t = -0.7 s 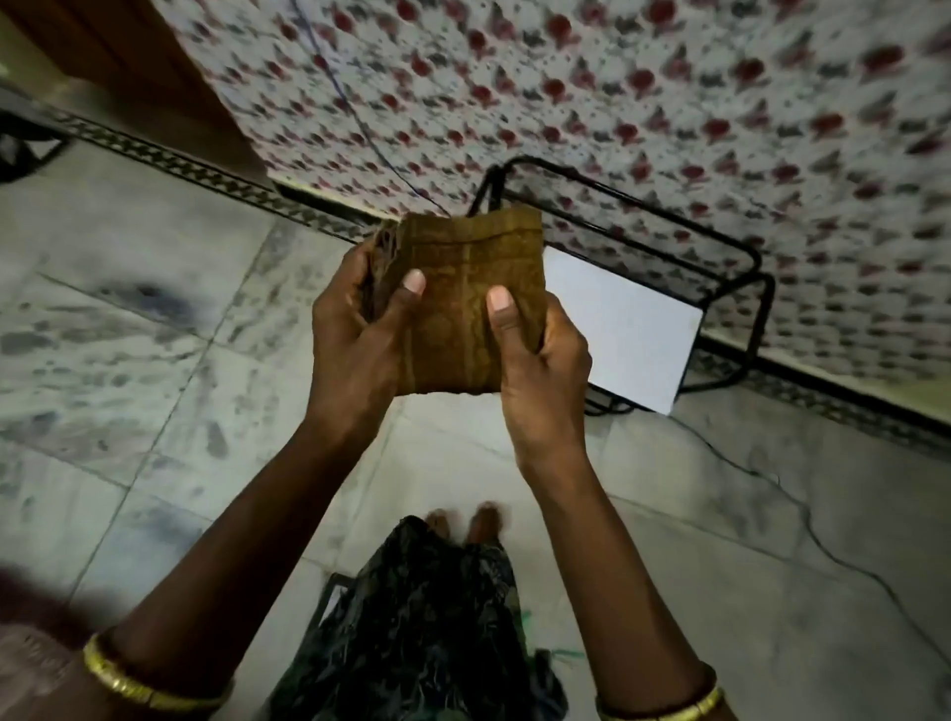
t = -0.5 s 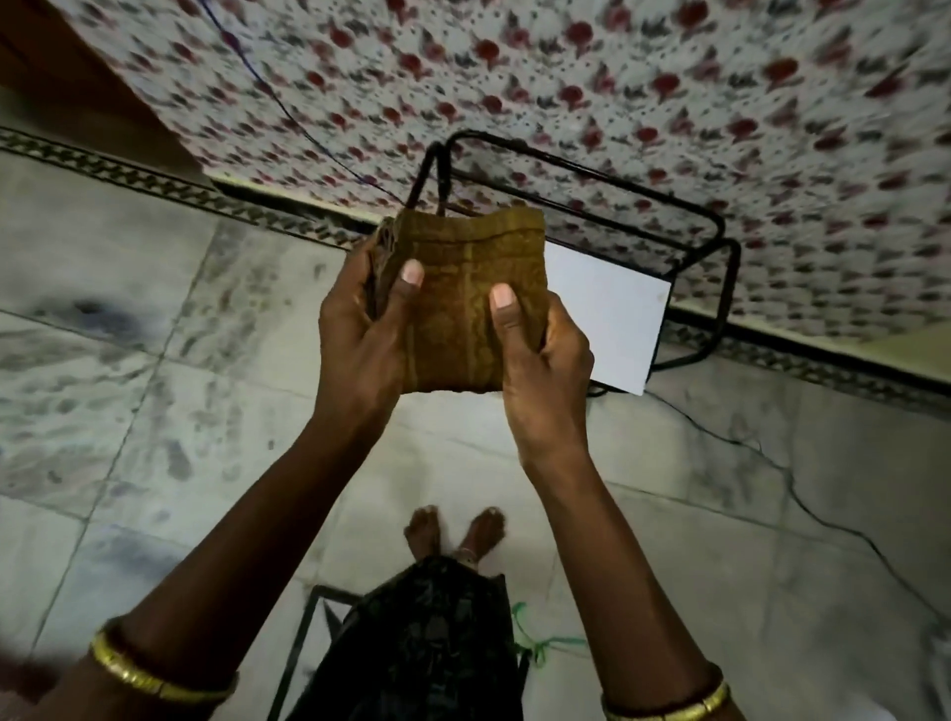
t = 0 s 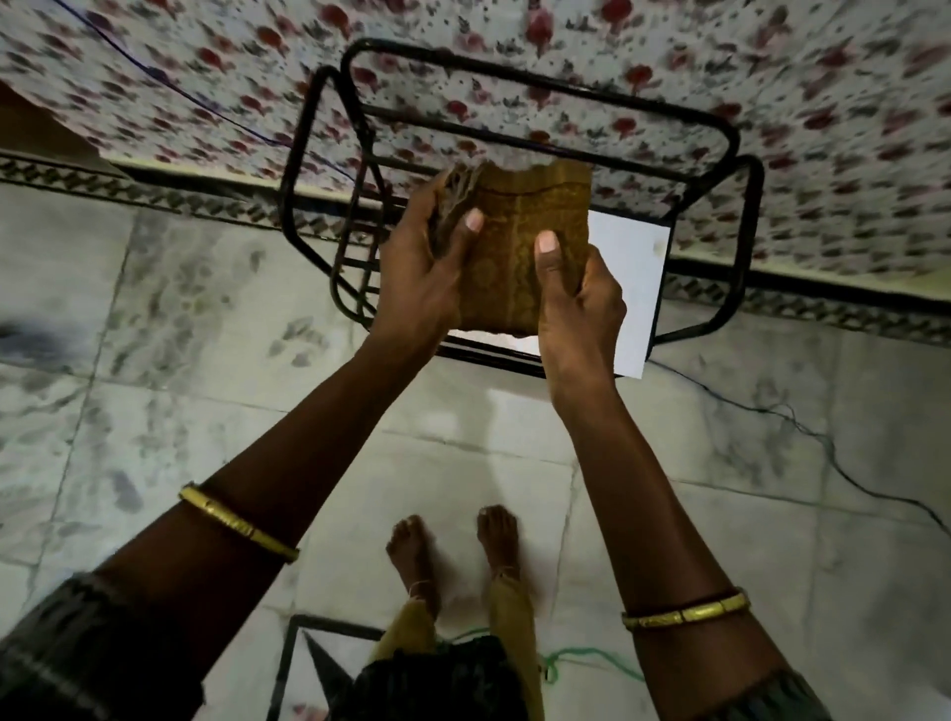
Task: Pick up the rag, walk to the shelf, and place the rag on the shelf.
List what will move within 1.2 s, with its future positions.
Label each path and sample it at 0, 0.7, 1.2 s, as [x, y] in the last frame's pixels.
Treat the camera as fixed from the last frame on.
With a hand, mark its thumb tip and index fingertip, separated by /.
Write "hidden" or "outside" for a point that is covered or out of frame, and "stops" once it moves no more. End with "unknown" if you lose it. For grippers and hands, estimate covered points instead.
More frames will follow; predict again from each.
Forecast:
folded brown rag: [513, 247] [569, 285] [571, 287]
left hand: [476, 206]/[460, 175] [558, 269]/[544, 246] [551, 272]/[533, 246]
right hand: [553, 224]/[546, 241] [591, 280]/[589, 296] [592, 288]/[615, 286]

